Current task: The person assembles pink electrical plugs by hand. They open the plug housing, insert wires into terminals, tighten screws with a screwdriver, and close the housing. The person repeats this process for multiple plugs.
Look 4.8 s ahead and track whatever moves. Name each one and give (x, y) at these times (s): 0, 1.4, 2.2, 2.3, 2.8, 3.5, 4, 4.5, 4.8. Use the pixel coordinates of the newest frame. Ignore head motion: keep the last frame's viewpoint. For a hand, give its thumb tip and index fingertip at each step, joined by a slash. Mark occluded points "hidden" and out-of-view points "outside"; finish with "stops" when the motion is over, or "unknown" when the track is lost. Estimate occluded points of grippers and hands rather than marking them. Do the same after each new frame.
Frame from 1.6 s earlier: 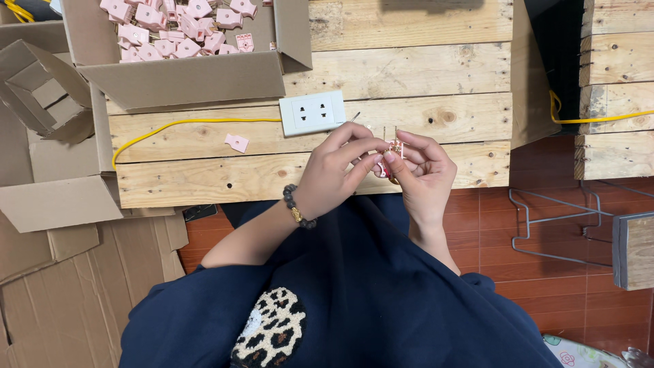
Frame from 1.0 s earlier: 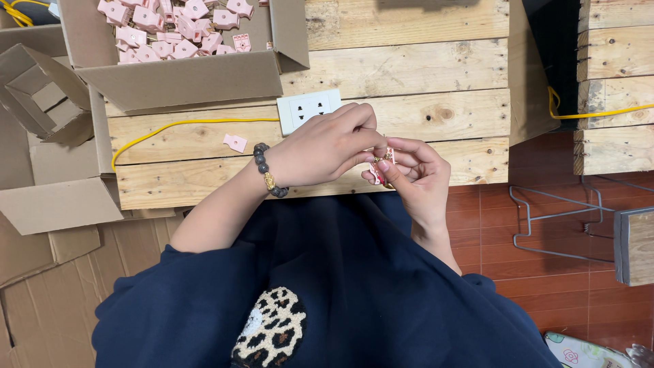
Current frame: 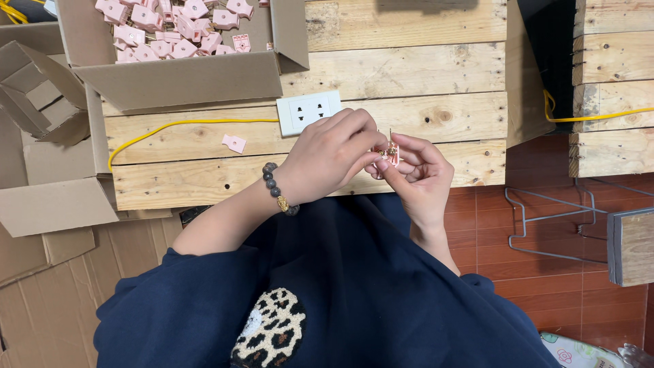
pink plug body with prongs and yellow cord: (388, 157) (393, 152) (389, 161) (386, 164) (388, 160) (393, 130) (407, 112) (398, 120) (396, 121)
pink plug cover: (234, 143) (234, 143) (234, 143) (234, 143) (234, 143) (234, 143) (238, 138) (241, 135) (251, 137)
left hand: (383, 152)/(378, 145) (382, 144)/(385, 139) (371, 147)/(376, 157) (367, 145)/(374, 161) (367, 150)/(372, 158) (309, 134)/(316, 107) (258, 153)/(248, 132) (255, 154)/(241, 129) (253, 145)/(247, 124)
right hand: (378, 164)/(393, 136) (383, 156)/(400, 132) (380, 167)/(391, 139) (378, 172)/(388, 142) (380, 174)/(382, 143) (387, 136)/(391, 113) (401, 119)/(408, 97) (391, 130)/(399, 99) (386, 133)/(396, 103)

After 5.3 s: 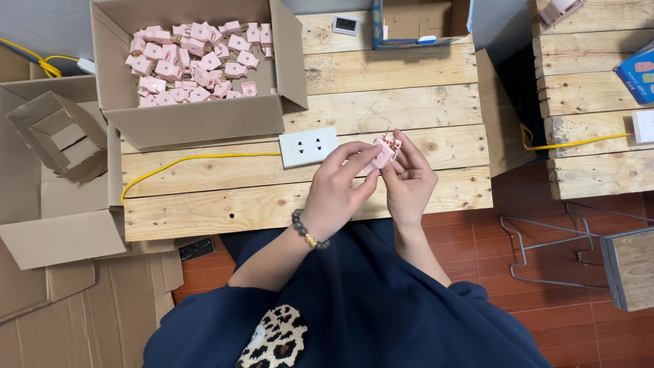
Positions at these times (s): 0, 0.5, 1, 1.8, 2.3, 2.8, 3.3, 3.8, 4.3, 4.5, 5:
pink plug body with prongs and yellow cord: (389, 147) (390, 148) (399, 146) (390, 172) (396, 159) (424, 150) (416, 153) (408, 151) (401, 153) (401, 155) (407, 161)
pink plug cover: (381, 155) (389, 136) (398, 130) (392, 145) (398, 137) (425, 137) (419, 140) (412, 142) (406, 147) (405, 149) (410, 156)
left hand: (375, 169)/(382, 149) (381, 163)/(385, 144) (382, 159)/(393, 144) (384, 176)/(401, 142) (393, 165)/(396, 142) (354, 154)/(355, 153) (359, 151)/(357, 150) (400, 159)/(405, 157) (401, 161)/(393, 138) (399, 159)/(391, 138) (355, 159)/(356, 159)
right hand: (380, 155)/(399, 130) (383, 164)/(403, 134) (399, 170)/(408, 143) (388, 183)/(394, 164) (396, 175)/(399, 157) (432, 150)/(427, 137) (424, 154)/(418, 141) (411, 157)/(413, 143) (408, 161)/(410, 149) (401, 165)/(409, 150) (409, 165)/(414, 153)

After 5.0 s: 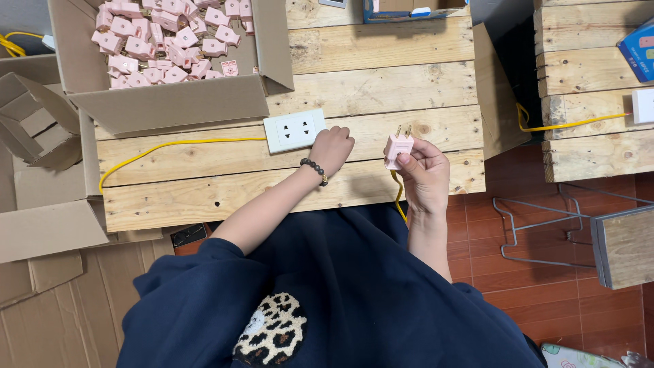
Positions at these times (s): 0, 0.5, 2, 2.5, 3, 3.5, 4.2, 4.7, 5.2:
pink plug body with prongs and yellow cord: (399, 149) (401, 150) (375, 138) (373, 141) (385, 130) (378, 119) (378, 118) (377, 118) (374, 124)
pink plug cover: (399, 149) (401, 150) (375, 138) (373, 141) (385, 130) (378, 119) (378, 118) (377, 118) (374, 124)
yellow and blue screwdriver: hidden hidden hidden hidden (320, 158) (283, 186) (319, 173) (301, 163) (324, 171)
small metal screw: hidden (372, 137) hidden (373, 145) (386, 133) (378, 123) hidden hidden hidden
left hand: (346, 146)/(346, 145) (374, 137)/(374, 136) (367, 145)/(366, 141) (365, 145)/(363, 141) (314, 174)/(308, 166) (285, 198)/(276, 174) (319, 185)/(315, 170) (319, 156)/(315, 139) (332, 167)/(347, 150)
right hand: (400, 154)/(406, 140) (404, 155)/(405, 139) (372, 145)/(375, 132) (371, 156)/(371, 142) (383, 142)/(380, 129) (377, 132)/(378, 113) (372, 132)/(380, 114) (370, 132)/(380, 115) (367, 137)/(370, 121)

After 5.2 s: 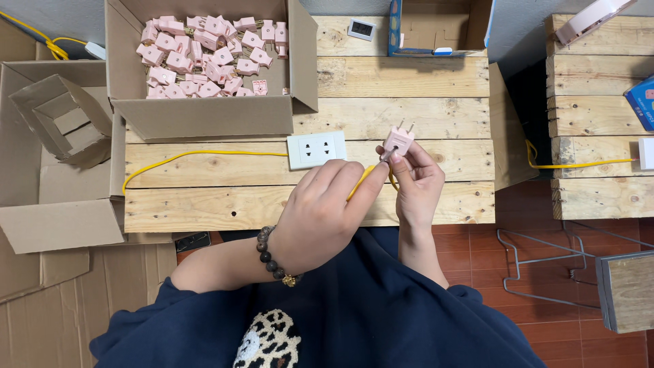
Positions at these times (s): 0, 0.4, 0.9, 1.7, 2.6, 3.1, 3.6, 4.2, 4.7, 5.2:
pink plug body with prongs and yellow cord: (398, 142) (400, 143) (402, 156) (388, 154) (399, 145) (400, 148) (401, 147) stops
pink plug cover: (398, 142) (400, 143) (402, 156) (388, 154) (399, 145) (400, 148) (401, 147) stops
yellow and blue screwdriver: (362, 180) (362, 174) (337, 118) (367, 119) (353, 189) (363, 192) (360, 186) (378, 172) stops
left hand: (366, 178)/(381, 162) (371, 180)/(349, 175) (336, 150)/(336, 118) (385, 155)/(386, 139) (347, 205)/(355, 191) (369, 203)/(367, 188) (397, 198)/(392, 157) (377, 178)/(411, 157) (367, 180)/(402, 147) (373, 179)/(409, 155)
right hand: (390, 154)/(393, 140) (394, 154)/(394, 140) (398, 166)/(396, 149) (391, 164)/(391, 148) (401, 152)/(397, 141) (401, 156)/(400, 143) (401, 156)/(401, 143) (399, 151)/(389, 150) (405, 147)/(398, 140) (407, 150)/(397, 145)

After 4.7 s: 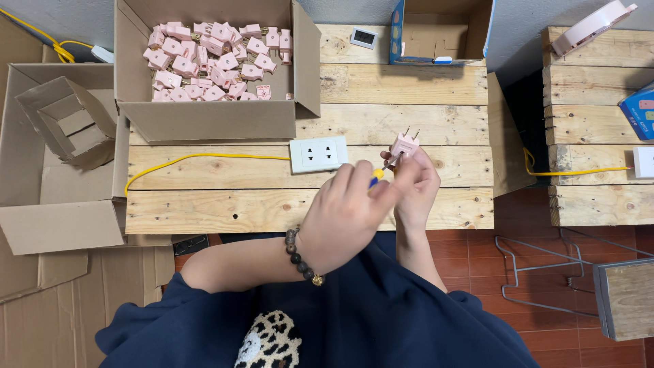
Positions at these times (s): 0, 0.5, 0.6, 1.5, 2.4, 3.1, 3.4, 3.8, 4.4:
left hand: (371, 182)/(406, 150) (377, 181)/(413, 158) (386, 188)/(440, 183) (367, 183)/(402, 147) (401, 197)/(444, 191) (386, 188)/(425, 169) (388, 182)/(427, 167) (409, 200)/(411, 155) (401, 194)/(416, 158)

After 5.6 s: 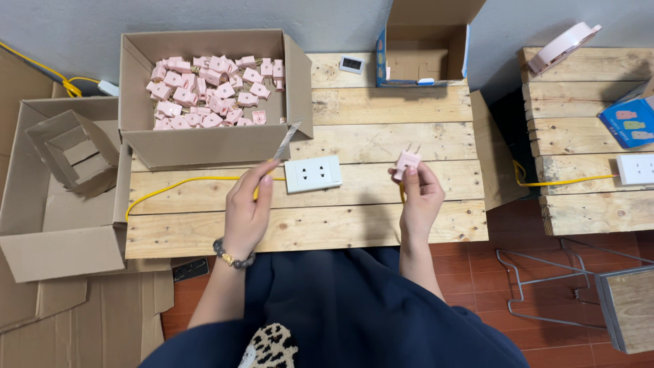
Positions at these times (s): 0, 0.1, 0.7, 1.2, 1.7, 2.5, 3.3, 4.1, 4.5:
pink plug body with prongs and yellow cord: (407, 164) (396, 165) (369, 177) (361, 188) (376, 188) (366, 192) (365, 180) (391, 160) (399, 162)
pink plug cover: (407, 164) (396, 165) (369, 177) (361, 188) (376, 188) (366, 192) (365, 180) (391, 160) (399, 162)
yellow and blue screwdriver: (268, 176) (256, 177) (262, 184) (267, 190) (269, 196) (268, 204) (269, 192) (267, 198) (311, 191)
left hand: (269, 183)/(281, 164) (259, 193)/(270, 181) (276, 202)/(269, 186) (284, 210)/(277, 190) (284, 215)/(276, 199) (364, 211)/(370, 179) (279, 200)/(269, 190) (270, 201)/(261, 194) (314, 194)/(313, 187)
right hand: (412, 167)/(410, 157) (403, 167)/(400, 158) (375, 175)/(372, 171) (365, 186)/(363, 182) (378, 188)/(372, 181) (367, 193)/(363, 184) (368, 175)/(356, 174) (402, 164)/(379, 150) (412, 164)/(389, 153)

